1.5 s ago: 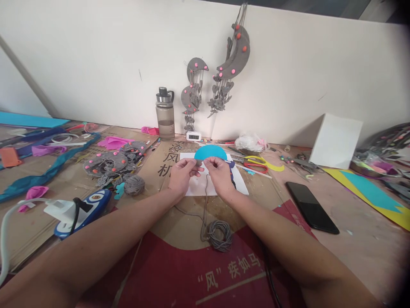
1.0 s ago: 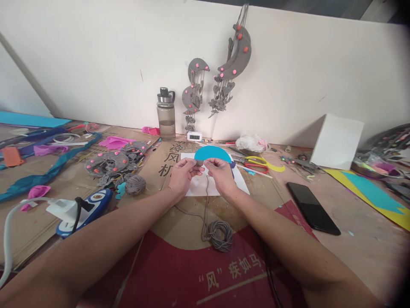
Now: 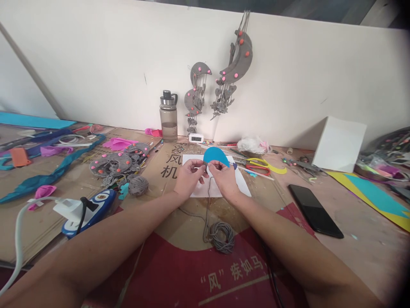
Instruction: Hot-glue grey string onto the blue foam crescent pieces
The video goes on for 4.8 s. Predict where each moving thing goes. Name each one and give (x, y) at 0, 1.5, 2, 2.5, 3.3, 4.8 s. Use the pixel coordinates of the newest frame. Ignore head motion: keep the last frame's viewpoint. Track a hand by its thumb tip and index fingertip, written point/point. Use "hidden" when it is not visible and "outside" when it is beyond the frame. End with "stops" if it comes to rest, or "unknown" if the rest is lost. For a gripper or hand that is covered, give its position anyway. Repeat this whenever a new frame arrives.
blue foam crescent: (215, 155) (195, 151) (194, 152) (197, 155) (185, 151) (188, 152)
dark blue hot glue gun: (234, 166) (234, 166) (234, 166) (234, 166) (234, 166) (243, 120)
left hand: (208, 167)/(203, 164) (205, 163)/(202, 165) (204, 164)/(201, 166) (204, 166)/(201, 169) (198, 161)/(193, 164) (199, 162)/(196, 164)
right hand: (210, 164)/(210, 167) (210, 166)/(213, 166) (208, 166)/(208, 166) (208, 165)/(208, 168) (213, 162)/(212, 166) (239, 130)/(244, 131)

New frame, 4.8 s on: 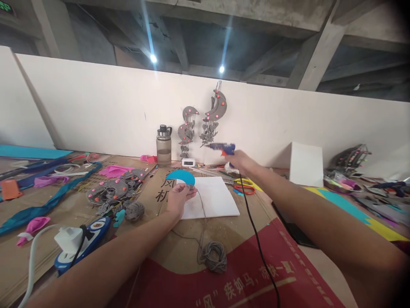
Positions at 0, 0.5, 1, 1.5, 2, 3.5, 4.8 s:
blue foam crescent: (182, 176) (181, 175) (181, 175) (179, 174) (178, 175) (175, 175) (174, 175)
dark blue hot glue gun: (225, 149) (215, 167) (211, 178) (209, 180) stops
right hand: (224, 156)/(227, 157) (212, 178)/(212, 170) (206, 188)/(205, 181) (207, 188)/(206, 184) (205, 192)/(205, 188) (207, 191)/(207, 186) (208, 190)/(208, 184)

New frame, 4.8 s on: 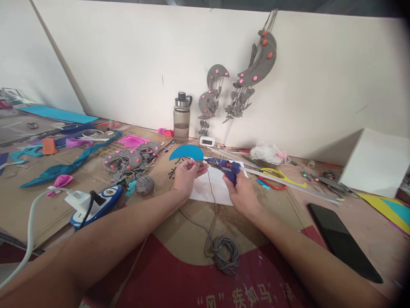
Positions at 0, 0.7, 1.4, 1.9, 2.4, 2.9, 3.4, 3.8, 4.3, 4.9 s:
blue foam crescent: (188, 152) (199, 155) (204, 159) (208, 158) (209, 159) (210, 159) (214, 156) (230, 167) (228, 166) (231, 167)
left hand: (202, 161)/(196, 165) (209, 167)/(204, 168) (211, 171)/(207, 173) (216, 175)/(209, 174) (216, 175)/(211, 175) (215, 175)/(211, 176) (219, 180)/(214, 174) (215, 175)/(212, 174) (215, 174)/(210, 173) (218, 177)/(215, 177)
right hand: (226, 177)/(227, 169) (227, 172)/(229, 170) (218, 174)/(221, 177) (221, 174)/(221, 177) (221, 174)/(221, 177) (219, 176)/(219, 178) (222, 176)/(223, 178) (219, 178)/(215, 177) (219, 176)/(219, 177) (222, 175)/(223, 178)

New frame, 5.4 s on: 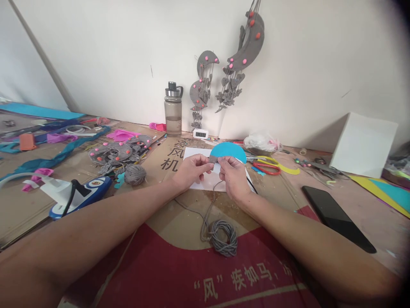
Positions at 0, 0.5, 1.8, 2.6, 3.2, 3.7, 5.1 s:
blue foam crescent: (229, 151) (231, 149) (229, 151) (222, 149) (217, 144) (209, 140) (205, 142)
dark blue hot glue gun: hidden hidden hidden hidden (227, 158) (223, 160) (216, 155)
left hand: (215, 165)/(209, 166) (210, 159)/(209, 164) (212, 160)/(211, 162) (209, 157)/(208, 159) (206, 156)/(206, 158) (200, 153)/(201, 155) (198, 152)/(196, 157)
right hand: (219, 157)/(222, 164) (221, 155)/(224, 162) (218, 158)/(219, 163) (215, 163)/(214, 167) (211, 169)/(208, 168) (226, 166)/(233, 165) (212, 166)/(213, 158)

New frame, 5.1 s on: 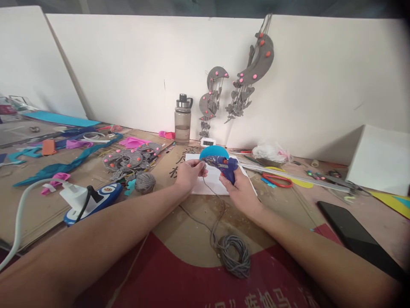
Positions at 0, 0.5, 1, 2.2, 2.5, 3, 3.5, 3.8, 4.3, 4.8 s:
blue foam crescent: (214, 151) (215, 152) (213, 150) (222, 151) (227, 153) (234, 155) (234, 160) stops
left hand: (207, 161)/(205, 166) (208, 162)/(206, 166) (206, 160)/(205, 165) (211, 161)/(212, 165) (213, 163)/(214, 163) (218, 167)/(218, 168) stops
right hand: (222, 177)/(223, 168) (222, 177)/(223, 169) (223, 176)/(223, 168) (228, 173)/(232, 178) (223, 170)/(226, 172) (221, 170)/(219, 175) (222, 168)/(223, 173) (225, 168)/(225, 172) stops

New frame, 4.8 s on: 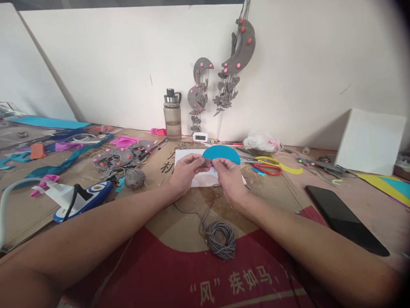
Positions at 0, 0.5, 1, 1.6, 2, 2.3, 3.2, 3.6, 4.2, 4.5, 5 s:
blue foam crescent: (221, 152) (221, 152) (204, 164) (197, 148) (201, 147) (197, 147) (188, 144) (192, 142) (189, 141) stops
dark blue hot glue gun: hidden hidden hidden hidden hidden hidden (218, 165) (224, 153) (226, 143) (217, 150) (215, 153)
left hand: (205, 159)/(204, 161) (205, 160)/(206, 163) (213, 167)/(205, 162) (211, 164)/(202, 165) (211, 164)/(209, 167) (209, 162)/(206, 166) (201, 155)/(201, 158) (203, 157)/(201, 161) (200, 154)/(198, 159) stops
right hand: (213, 159)/(213, 163) (211, 161)/(211, 165) (209, 163)/(209, 167) (212, 163)/(214, 161) (214, 162)/(215, 167) (213, 164)/(215, 162) (220, 166)/(227, 163) (227, 162)/(229, 155) (222, 153)/(225, 147) (214, 161)/(216, 152) (214, 162)/(218, 154)

